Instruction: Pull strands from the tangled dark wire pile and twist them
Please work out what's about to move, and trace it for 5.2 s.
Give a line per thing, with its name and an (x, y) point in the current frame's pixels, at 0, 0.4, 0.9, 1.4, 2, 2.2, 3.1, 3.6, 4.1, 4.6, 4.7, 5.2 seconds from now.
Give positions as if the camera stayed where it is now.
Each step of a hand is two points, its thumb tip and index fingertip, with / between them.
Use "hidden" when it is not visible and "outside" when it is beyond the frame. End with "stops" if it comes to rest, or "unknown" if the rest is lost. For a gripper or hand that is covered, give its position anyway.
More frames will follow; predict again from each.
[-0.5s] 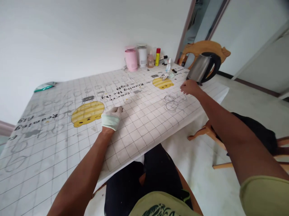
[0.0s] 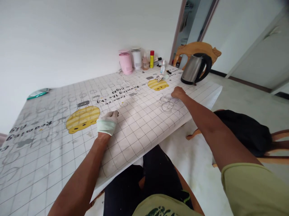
thin dark wire strand: hidden hidden hidden hidden (174, 107) (174, 108) (166, 106) (133, 112) (130, 112) (129, 110) stops
left hand: (117, 112)/(119, 117) (118, 113)/(121, 118) (119, 114)/(121, 118) (119, 114)/(121, 118) (121, 115)/(123, 119) (121, 115)/(122, 118) (122, 112)/(125, 113) (125, 113)/(125, 111) (117, 112)/(116, 107) (123, 113)/(126, 111) stops
right hand: (171, 96)/(173, 94) (171, 89)/(173, 91) (173, 86)/(174, 88) (174, 88)/(174, 87) (177, 110)/(177, 110) (177, 109)/(177, 110) (168, 106)/(168, 107) (140, 110)/(141, 116) (134, 111)/(134, 114) (134, 109)/(134, 110) (134, 108)/(133, 109) (132, 100)/(130, 106)

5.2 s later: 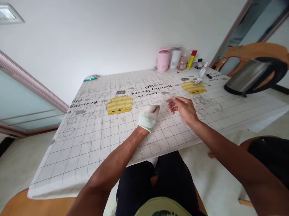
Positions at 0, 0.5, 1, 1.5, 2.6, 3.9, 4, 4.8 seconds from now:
thin dark wire strand: (164, 104) (168, 104) (160, 103) (155, 103) (153, 105) (158, 105) stops
left hand: (158, 108)/(160, 107) (158, 109)/(162, 108) (155, 102)/(154, 103) (152, 106)/(154, 103) (150, 106)/(152, 108) (154, 108)/(157, 112) stops
right hand: (173, 97)/(167, 103) (176, 97)/(174, 103) (168, 100)/(166, 105) (157, 104)/(155, 109) (156, 104)/(155, 107) (165, 96)/(161, 102) (166, 96)/(161, 102) (165, 96)/(161, 104)

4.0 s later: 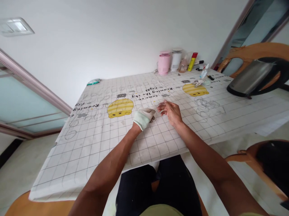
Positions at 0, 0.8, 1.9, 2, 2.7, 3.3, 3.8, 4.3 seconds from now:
right hand: (165, 99)/(160, 105) (164, 99)/(160, 107) (157, 108)/(158, 110) (159, 105)/(158, 109) (154, 111)/(154, 113) (159, 111)/(156, 109) (159, 112)/(155, 111) (162, 107)/(159, 105)

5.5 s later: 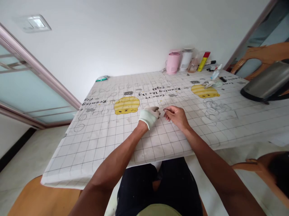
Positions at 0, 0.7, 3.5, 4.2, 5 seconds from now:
thin dark wire strand: (161, 109) (160, 107) (169, 119) hidden hidden
left hand: (158, 111)/(161, 111) (159, 104)/(158, 108) (184, 136)/(180, 137) (180, 133)/(173, 136) (181, 132)/(174, 136)
right hand: (164, 110)/(163, 112) (166, 111)/(161, 110) (161, 106)/(163, 110) (210, 124)/(210, 125) (205, 137)/(202, 131)

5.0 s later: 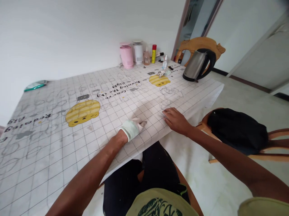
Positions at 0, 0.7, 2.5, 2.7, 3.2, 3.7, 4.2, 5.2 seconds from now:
thin dark wire strand: (163, 110) (160, 116) hidden (148, 95) (130, 103) (126, 104) (124, 105) (128, 109)
left hand: (145, 122)/(141, 128) (146, 122)/(144, 128) (144, 120)/(141, 126) (137, 112)/(139, 112) (129, 108)/(131, 104) (123, 105)/(126, 105) (122, 105)/(122, 106) (127, 109)/(127, 112)
right hand: (164, 120)/(161, 116) (168, 131)/(162, 128) unknown

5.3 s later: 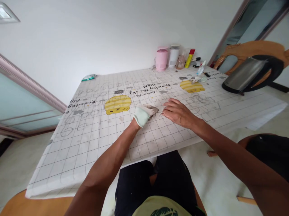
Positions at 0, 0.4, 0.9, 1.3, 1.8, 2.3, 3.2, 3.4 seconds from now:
thin dark wire strand: (160, 110) (159, 110) (161, 108) (161, 106) (159, 106) (158, 107) (158, 106) (155, 103)
left hand: (158, 109)/(157, 113) (157, 108)/(155, 115) (156, 108)/(157, 110) (155, 106)/(154, 108) (155, 106)/(156, 108) (155, 106)/(155, 109) (154, 106)/(153, 108) (152, 103)/(152, 105)
right hand: (164, 113)/(164, 116) (162, 110)/(168, 117) (166, 111)/(165, 114) (167, 110)/(163, 110) (163, 109)/(162, 108) (161, 109)/(162, 111) (169, 110)/(163, 106) (170, 106)/(170, 102)

